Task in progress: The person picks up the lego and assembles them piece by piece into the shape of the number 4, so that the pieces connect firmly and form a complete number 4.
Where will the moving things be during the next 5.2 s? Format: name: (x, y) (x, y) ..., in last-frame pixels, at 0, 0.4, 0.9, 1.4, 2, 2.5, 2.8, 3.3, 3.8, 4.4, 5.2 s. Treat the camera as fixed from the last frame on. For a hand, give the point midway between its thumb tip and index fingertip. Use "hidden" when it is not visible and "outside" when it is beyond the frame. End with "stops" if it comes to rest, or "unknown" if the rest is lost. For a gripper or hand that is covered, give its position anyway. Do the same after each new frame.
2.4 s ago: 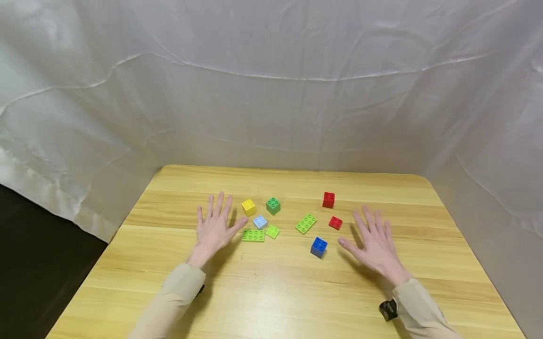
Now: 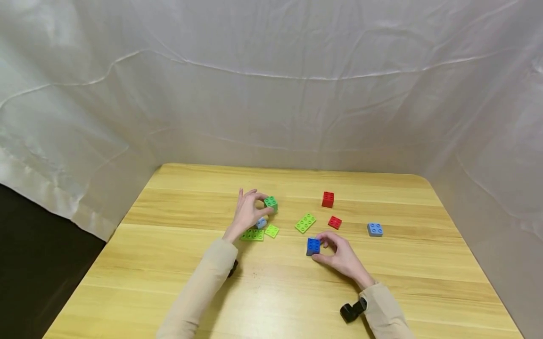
dark blue square brick: (313, 247) (312, 249) (311, 248) (309, 250) (303, 251) (303, 253) stops
green square brick: (271, 203) (268, 202) (277, 211) (286, 226) (296, 238) (301, 241) (303, 242) stops
left hand: (272, 204) (270, 203) (279, 213) (287, 227) (297, 239) (303, 242) (304, 243) stops

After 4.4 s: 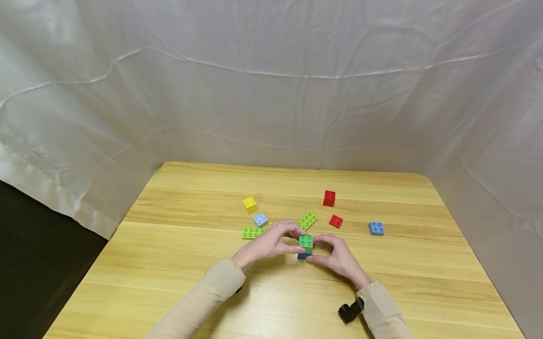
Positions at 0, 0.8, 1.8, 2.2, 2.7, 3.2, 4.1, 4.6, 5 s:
left hand: (308, 244) (308, 245) (299, 238) (299, 226) (307, 224) (303, 221) (298, 218) (294, 220) (298, 228)

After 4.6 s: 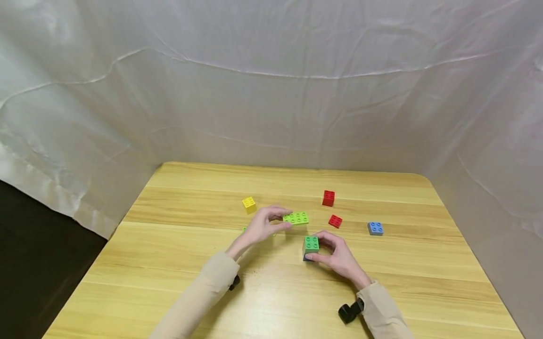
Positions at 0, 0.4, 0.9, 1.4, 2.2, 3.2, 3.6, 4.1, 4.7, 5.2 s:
long lime green plate: (296, 218) (302, 228) (304, 236) (305, 238) (305, 239) (305, 239) (310, 236) stops
left hand: (294, 219) (297, 228) (300, 236) (302, 238) (302, 240) (302, 240) (292, 233) (274, 226) (256, 227) (254, 227)
right hand: (309, 247) (308, 246) (308, 246) (308, 246) (315, 240) (313, 239) (319, 237) stops

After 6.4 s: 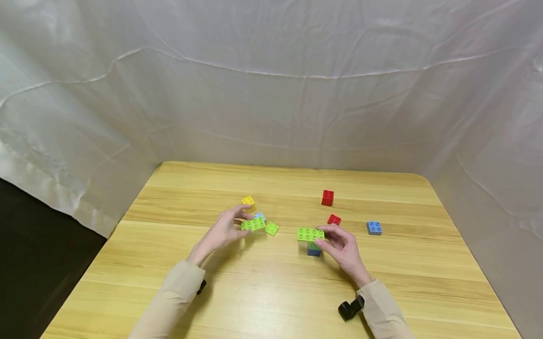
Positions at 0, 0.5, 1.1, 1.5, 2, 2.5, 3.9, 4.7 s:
long lime green plate: (253, 224) (263, 221) (281, 223) (294, 229) (298, 231) stops
left hand: (254, 220) (263, 221) (283, 223) (296, 228) (300, 231) (301, 232) (308, 235) (299, 231)

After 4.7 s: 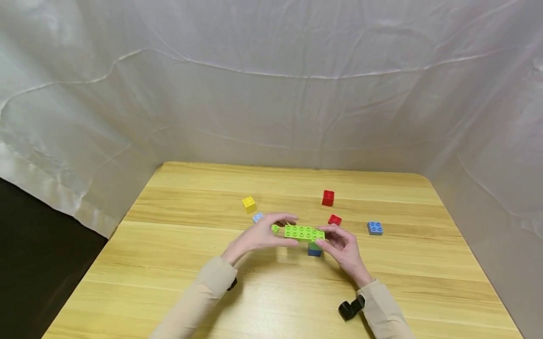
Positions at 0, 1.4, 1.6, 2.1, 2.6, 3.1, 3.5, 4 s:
small lime green square plate: (275, 228) (270, 236) (269, 238) (269, 241) (266, 240) (266, 236) (272, 233) (281, 237)
left hand: (299, 231) (275, 234) (276, 235) (275, 238) (275, 236) (274, 238) (281, 234) (288, 230)

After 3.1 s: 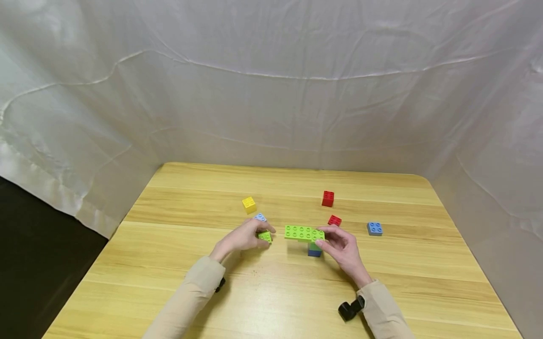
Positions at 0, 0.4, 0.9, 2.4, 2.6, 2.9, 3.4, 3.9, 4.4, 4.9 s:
small lime green square plate: (266, 236) (271, 233) (281, 237) (291, 240) (291, 240) (291, 240) (291, 240) (290, 241) (291, 240) hidden
left hand: (274, 239) (281, 235) (288, 231) (303, 230) (303, 230) (303, 231) (304, 231) (303, 230) (304, 229) (308, 236)

